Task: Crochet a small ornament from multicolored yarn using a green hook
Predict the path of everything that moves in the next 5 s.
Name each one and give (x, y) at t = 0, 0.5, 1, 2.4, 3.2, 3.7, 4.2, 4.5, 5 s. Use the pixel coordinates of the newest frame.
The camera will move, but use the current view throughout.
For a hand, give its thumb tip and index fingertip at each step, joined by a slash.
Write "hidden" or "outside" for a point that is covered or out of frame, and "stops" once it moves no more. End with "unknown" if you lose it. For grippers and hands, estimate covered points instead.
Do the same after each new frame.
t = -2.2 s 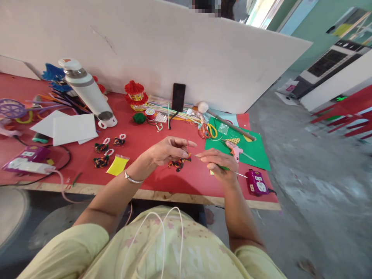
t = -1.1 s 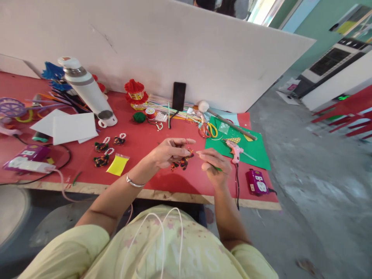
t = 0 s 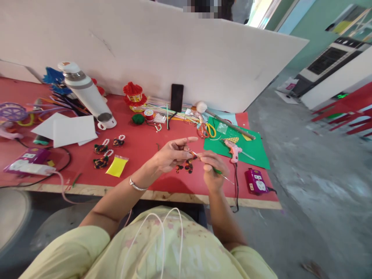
green crochet hook: (213, 168) (214, 172) (224, 170) (211, 166) (219, 163) (215, 164) (212, 168) (221, 161) (212, 167)
multicolored yarn crochet piece: (187, 164) (180, 164) (179, 167) (184, 156) (186, 166) (188, 158) (187, 159) (185, 162) (190, 163)
left hand: (193, 156)/(197, 140) (189, 155)/(194, 140) (188, 160)/(197, 148) (190, 155)/(191, 143) (187, 164)/(195, 156) (192, 157)/(194, 148) (190, 155)/(193, 144) (192, 158)/(196, 148) (199, 157)/(198, 142)
right hand: (203, 168)/(200, 160) (198, 171)/(198, 162) (212, 173)/(205, 166) (195, 161)/(192, 156) (205, 156)/(199, 161) (203, 157)/(197, 158) (200, 162)/(196, 159) (210, 157)/(202, 159) (200, 166)/(197, 157)

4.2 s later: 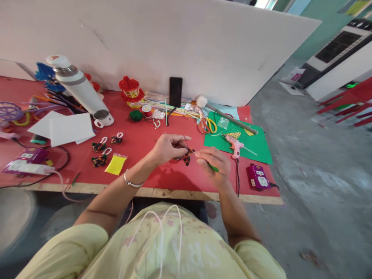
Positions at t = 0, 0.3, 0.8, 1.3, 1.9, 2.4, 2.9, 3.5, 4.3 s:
green crochet hook: (212, 167) (221, 159) (211, 166) (206, 170) (218, 170) (204, 167) (214, 168) (225, 166) (215, 159)
multicolored yarn crochet piece: (185, 157) (183, 160) (188, 161) (187, 164) (178, 163) (189, 159) (181, 163) (176, 165) (200, 158)
left hand: (189, 152)/(192, 141) (190, 156)/(195, 146) (197, 155)/(197, 139) (191, 157)/(197, 145) (187, 157)/(193, 146) (196, 154)/(197, 140) (189, 156)/(195, 145) (188, 160)/(195, 151) (198, 156)/(200, 141)
right hand: (199, 160)/(194, 158) (209, 155)/(201, 157) (198, 164)/(195, 155) (194, 172)/(197, 160) (203, 173)/(200, 162) (196, 161)/(195, 154) (201, 170)/(199, 158) (211, 170)/(202, 163) (212, 158)/(205, 151)

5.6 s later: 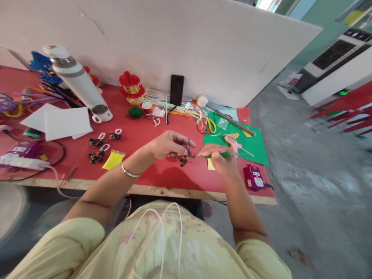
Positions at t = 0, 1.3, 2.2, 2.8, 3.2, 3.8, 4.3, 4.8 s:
green crochet hook: (222, 155) (221, 163) (217, 163) (226, 160) (213, 161) (217, 163) (206, 170) (218, 159)
multicolored yarn crochet piece: (183, 158) (179, 162) (191, 166) (178, 164) (190, 159) (184, 155) (193, 159) (181, 160)
left hand: (188, 155)/(195, 147) (190, 157)/(196, 142) (195, 155)/(199, 144) (190, 160)/(197, 151) (196, 154)/(197, 143) (191, 153)/(193, 140) (196, 154)/(199, 144) (187, 156)/(193, 147)
right hand: (211, 156)/(202, 156) (206, 167)/(201, 158) (207, 161)/(201, 153) (217, 165)/(206, 161) (210, 157)/(203, 153) (205, 159)/(200, 157) (196, 166)/(196, 157) (210, 156)/(200, 157)

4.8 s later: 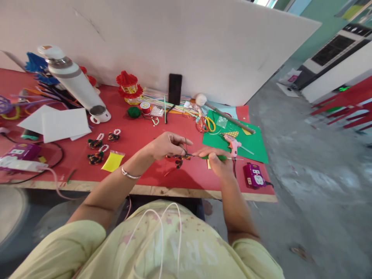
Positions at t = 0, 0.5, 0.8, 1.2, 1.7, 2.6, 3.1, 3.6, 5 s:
green crochet hook: (217, 157) (202, 162) (209, 162) (218, 159) (200, 163) (209, 157) (211, 159) (211, 158) (210, 155)
multicolored yarn crochet piece: (180, 160) (181, 153) (182, 161) (174, 160) (181, 149) (180, 154) (180, 152) (184, 154) (191, 157)
left hand: (186, 155)/(192, 146) (194, 150)/(192, 136) (190, 152)/(195, 141) (186, 156)/(192, 146) (191, 149)/(191, 137) (191, 151)/(190, 137) (191, 150)/(190, 138) (192, 151)/(190, 134) (194, 152)/(192, 131)
right hand: (209, 155)/(199, 156) (194, 157)/(191, 151) (200, 162)/(195, 153) (208, 161)/(200, 157) (193, 155)/(190, 150) (213, 148)/(201, 150) (211, 150)/(201, 152) (211, 151)/(202, 150) (207, 149)/(200, 146)

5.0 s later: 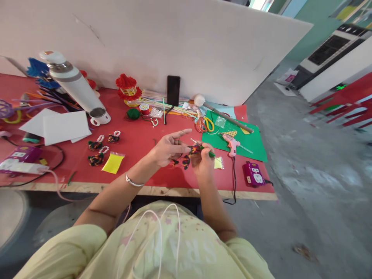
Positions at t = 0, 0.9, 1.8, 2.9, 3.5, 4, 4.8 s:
green crochet hook: (208, 153) (201, 165) (201, 160) (199, 163) (216, 159) (205, 155) (214, 149)
multicolored yarn crochet piece: (189, 156) (187, 156) (186, 157) (184, 148) (178, 158) (189, 159) (178, 156)
left hand: (192, 150)/(191, 130) (188, 148)/(190, 134) (188, 149)/(191, 136) (190, 151)/(192, 137) (182, 154)/(189, 145) (186, 152)/(193, 143) (187, 151)/(189, 143)
right hand: (205, 148)/(198, 145) (189, 157)/(187, 155) (191, 152)/(190, 147) (191, 153)/(190, 148) (198, 159)/(198, 153) (201, 153)/(195, 151) (199, 151)/(196, 150)

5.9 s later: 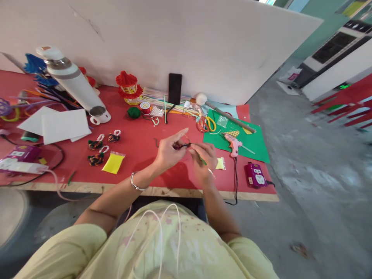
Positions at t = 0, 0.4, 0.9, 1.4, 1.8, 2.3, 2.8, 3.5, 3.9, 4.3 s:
green crochet hook: (201, 159) (211, 155) (219, 156) (218, 158) (219, 159) (219, 159) (219, 159) (216, 159) (215, 155) (214, 156)
multicolored yarn crochet piece: (182, 146) (185, 160) (176, 159) (180, 162) (178, 163) (182, 158) stops
left hand: (189, 150)/(189, 130) (188, 153)/(191, 136) (182, 156)/(191, 142) (183, 158)/(193, 145) (184, 158)/(193, 145) (189, 154)/(194, 143) (190, 151)/(193, 142) stops
right hand: (191, 152)/(189, 148) (198, 154)/(196, 150) (202, 158)/(200, 154) (203, 158)/(201, 155) (202, 160)/(200, 156) (203, 158)/(201, 155) (205, 157)/(203, 155) (203, 157)/(199, 155) (206, 152)/(203, 150) (205, 152)/(203, 151)

